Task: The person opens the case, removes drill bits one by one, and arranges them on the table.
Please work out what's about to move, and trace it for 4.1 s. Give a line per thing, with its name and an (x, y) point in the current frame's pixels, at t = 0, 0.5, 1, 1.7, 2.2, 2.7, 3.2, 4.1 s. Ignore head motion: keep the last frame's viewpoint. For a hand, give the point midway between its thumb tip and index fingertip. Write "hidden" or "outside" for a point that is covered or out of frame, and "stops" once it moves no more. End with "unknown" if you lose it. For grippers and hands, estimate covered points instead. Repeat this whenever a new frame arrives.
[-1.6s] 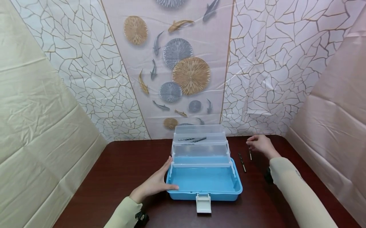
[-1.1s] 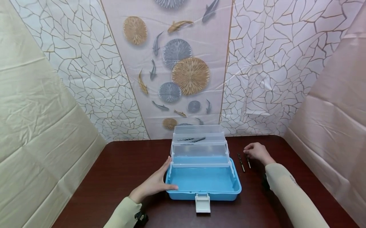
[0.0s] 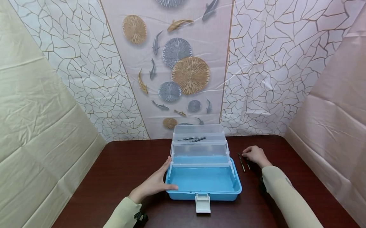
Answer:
right hand: (246, 154) (247, 155) (249, 148) (253, 124) (233, 115) (210, 106) (195, 115) (187, 137)

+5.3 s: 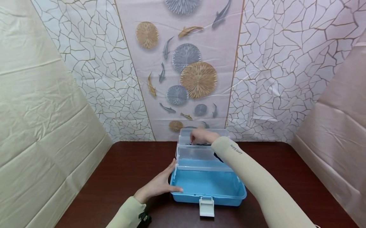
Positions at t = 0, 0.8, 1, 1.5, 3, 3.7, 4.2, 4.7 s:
long thin silver drill bit: (194, 144) (195, 143) (195, 137) (196, 129) (265, 123) (262, 146) (258, 161) (257, 166)
right hand: (195, 143) (196, 142) (195, 136) (195, 127) (265, 116) (262, 139) (259, 154) (259, 161)

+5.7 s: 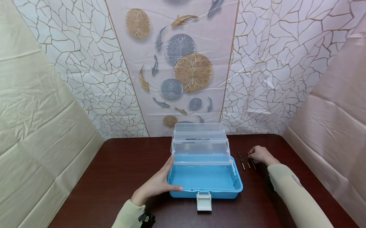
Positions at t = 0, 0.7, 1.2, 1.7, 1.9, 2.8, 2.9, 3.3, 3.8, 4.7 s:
right hand: (254, 155) (255, 152) (256, 136) (250, 120) (240, 118) (198, 123) (197, 126) (194, 137) (196, 139) (197, 140)

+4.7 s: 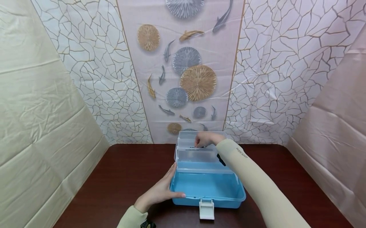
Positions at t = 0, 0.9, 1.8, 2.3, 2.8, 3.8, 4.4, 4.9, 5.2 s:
small thin dark drill bit: (198, 147) (199, 147) (201, 136) (220, 130) (251, 129) (267, 145) (264, 164) (265, 167) (263, 169)
right hand: (200, 147) (200, 147) (204, 137) (223, 131) (250, 129) (269, 143) (267, 160) (268, 165) (265, 166)

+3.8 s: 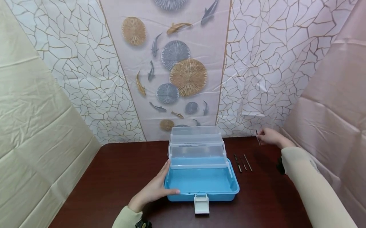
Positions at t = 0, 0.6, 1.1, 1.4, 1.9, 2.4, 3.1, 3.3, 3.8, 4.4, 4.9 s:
small thin dark drill bit: (259, 138) (256, 156) (257, 160) (256, 161) stops
right hand: (261, 136) (259, 153) (260, 157) (258, 158) (258, 161) (257, 162) (258, 156) (259, 148) (257, 133) (237, 123) (218, 116)

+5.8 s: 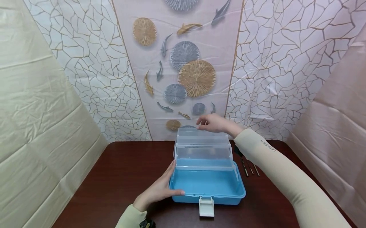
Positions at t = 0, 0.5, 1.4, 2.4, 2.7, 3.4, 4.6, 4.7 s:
black twist drill bit: hidden hidden (193, 146) (194, 145) (193, 144) (193, 144) (199, 130) (202, 128)
right hand: (200, 126) (196, 136) (196, 146) (197, 144) (196, 144) (198, 143) (202, 130) (205, 128)

